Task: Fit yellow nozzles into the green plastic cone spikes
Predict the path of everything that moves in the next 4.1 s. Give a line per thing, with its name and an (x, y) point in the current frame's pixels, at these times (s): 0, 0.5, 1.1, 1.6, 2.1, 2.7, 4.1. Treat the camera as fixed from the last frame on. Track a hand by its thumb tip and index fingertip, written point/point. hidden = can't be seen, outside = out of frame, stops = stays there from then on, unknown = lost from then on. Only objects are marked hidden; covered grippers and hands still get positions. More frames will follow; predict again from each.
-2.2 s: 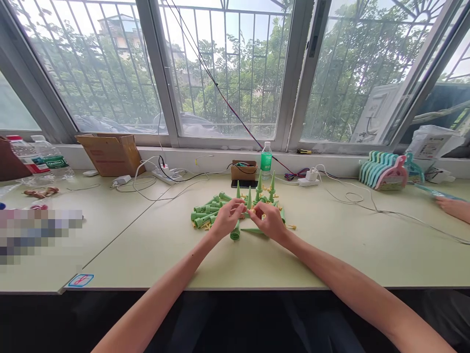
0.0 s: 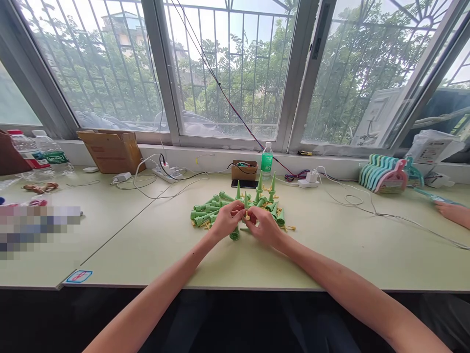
left hand: (248, 210)/(246, 212) (246, 205)/(246, 211) (248, 208)/(241, 208) (246, 209)/(242, 209) (246, 211)/(242, 211) (247, 215)/(247, 216) (242, 220)/(244, 218)
right hand: (247, 219)/(250, 222) (246, 218)/(251, 221) (246, 215)/(249, 220) (247, 215)/(253, 221) (246, 215)/(253, 221) (249, 210)/(249, 209) (249, 213)/(248, 213)

